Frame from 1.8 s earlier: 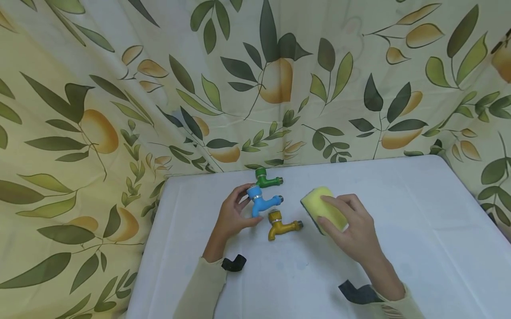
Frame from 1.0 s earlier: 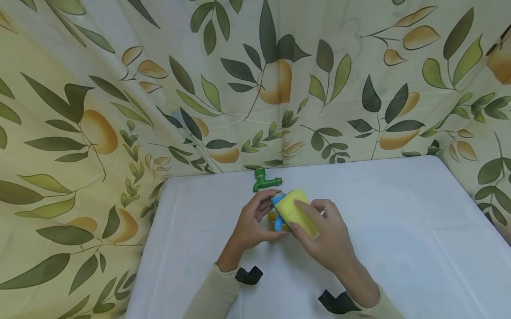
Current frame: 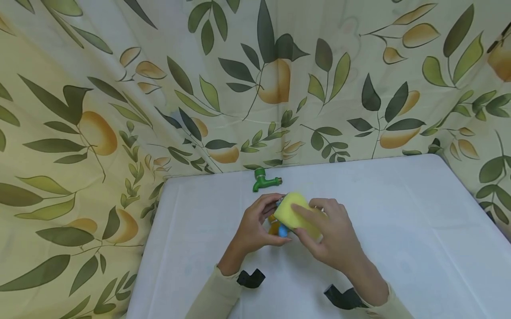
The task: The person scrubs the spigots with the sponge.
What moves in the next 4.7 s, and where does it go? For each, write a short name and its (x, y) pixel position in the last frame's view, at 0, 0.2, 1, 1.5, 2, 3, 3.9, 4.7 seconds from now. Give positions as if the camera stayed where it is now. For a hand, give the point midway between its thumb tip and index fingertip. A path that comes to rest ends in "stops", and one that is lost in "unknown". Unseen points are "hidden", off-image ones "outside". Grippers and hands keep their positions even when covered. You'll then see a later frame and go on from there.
blue spigot: (283, 229) (283, 207) (287, 226) (291, 239) (288, 243) (285, 226) (289, 233) (289, 230)
yellow sponge: (296, 214) (299, 226) (310, 217) (305, 221) (304, 229) (310, 230) (311, 226) (312, 219)
left hand: (295, 217) (295, 219) (297, 222) (301, 229) (301, 229) (296, 225) (302, 227) (305, 228)
right hand: (304, 218) (304, 228) (313, 222) (309, 227) (309, 231) (315, 230) (315, 228) (315, 222)

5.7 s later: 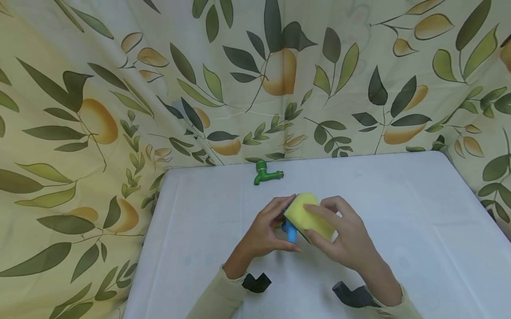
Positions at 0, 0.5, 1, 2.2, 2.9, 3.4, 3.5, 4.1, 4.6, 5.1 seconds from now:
blue spigot: (291, 230) (288, 209) (289, 213) (281, 214) (278, 214) (281, 214) (281, 215) (280, 209) (286, 211) (279, 222)
yellow sponge: (309, 217) (308, 230) (312, 227) (309, 217) (305, 215) (307, 207) (304, 206) (304, 207) (309, 200) (295, 210)
left hand: (307, 220) (301, 216) (303, 217) (299, 211) (298, 209) (297, 208) (297, 209) (290, 202) (285, 208) (285, 207)
right hand: (315, 222) (316, 229) (317, 228) (315, 217) (311, 214) (311, 211) (310, 210) (311, 207) (313, 201) (305, 209)

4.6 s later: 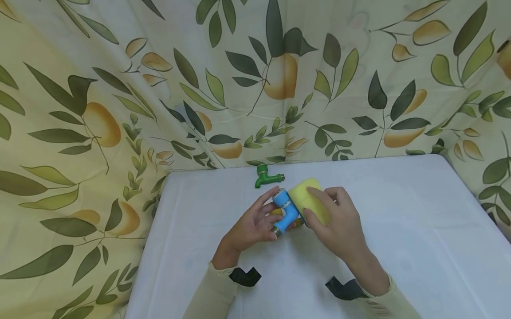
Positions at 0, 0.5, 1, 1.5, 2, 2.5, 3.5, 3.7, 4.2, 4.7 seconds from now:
blue spigot: (287, 214) (281, 224) (280, 224) (281, 223) (285, 197) (284, 195) (280, 225) (284, 226) (285, 197) (281, 206)
yellow sponge: (310, 202) (297, 212) (298, 216) (299, 216) (293, 226) (294, 219) (299, 212) (305, 217) stops
right hand: (314, 203) (306, 211) (305, 215) (308, 218) (301, 223) (304, 217) (308, 215) (311, 217) (310, 217) (312, 213)

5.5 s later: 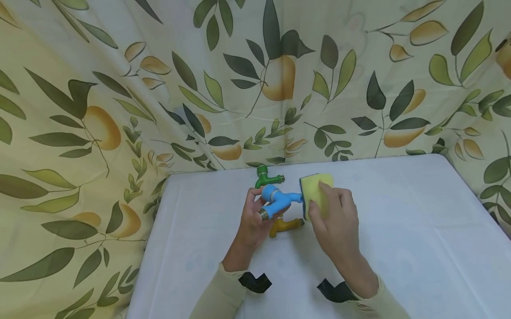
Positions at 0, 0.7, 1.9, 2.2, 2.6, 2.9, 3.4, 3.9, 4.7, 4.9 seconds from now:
blue spigot: (279, 203) (280, 202) (275, 204) (271, 205) (279, 214) (284, 217) (286, 220) (289, 224) stops
yellow sponge: (317, 195) (305, 202) (303, 204) (298, 212) (298, 215) (304, 207) (309, 211) (314, 206) (307, 205) (311, 205)
left hand: (274, 201) (278, 199) (273, 201) (272, 200) (284, 203) (287, 206) (297, 217) (303, 228) stops
right hand: (324, 196) (316, 202) (308, 210) (307, 213) (309, 213) (311, 208) (318, 209) stops

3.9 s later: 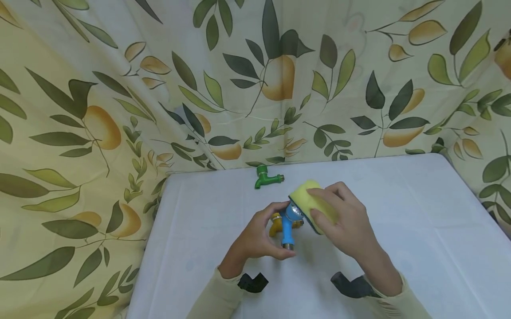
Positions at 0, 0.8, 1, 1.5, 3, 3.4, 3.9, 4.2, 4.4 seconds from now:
blue spigot: (289, 223) (289, 225) (290, 223) (291, 218) (284, 213) (285, 214) (290, 216) stops
yellow sponge: (313, 206) (306, 204) (311, 204) (306, 206) (307, 204) (311, 202) (314, 200) (309, 202) (318, 196)
left hand: (302, 227) (305, 225) (306, 225) (303, 213) (296, 210) (293, 211) (295, 213) (296, 215) (299, 217)

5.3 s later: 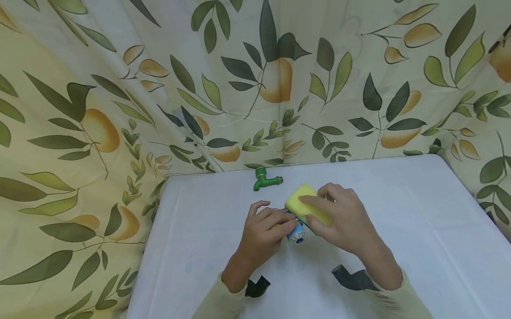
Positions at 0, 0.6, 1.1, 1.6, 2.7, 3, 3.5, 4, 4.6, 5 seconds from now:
blue spigot: (295, 229) (278, 212) (276, 210) (280, 211) (275, 210) (278, 213) (277, 212) (274, 211) (273, 209) (266, 198)
yellow sponge: (307, 206) (309, 202) (313, 202) (320, 206) (296, 214) (304, 208) (304, 208) (303, 208) (301, 208) (321, 197)
left hand: (301, 223) (291, 210) (285, 206) (286, 208) (285, 203) (284, 203) (283, 202) (281, 201) (281, 201) (272, 191)
right hand: (316, 205) (318, 202) (320, 203) (328, 200) (308, 218) stops

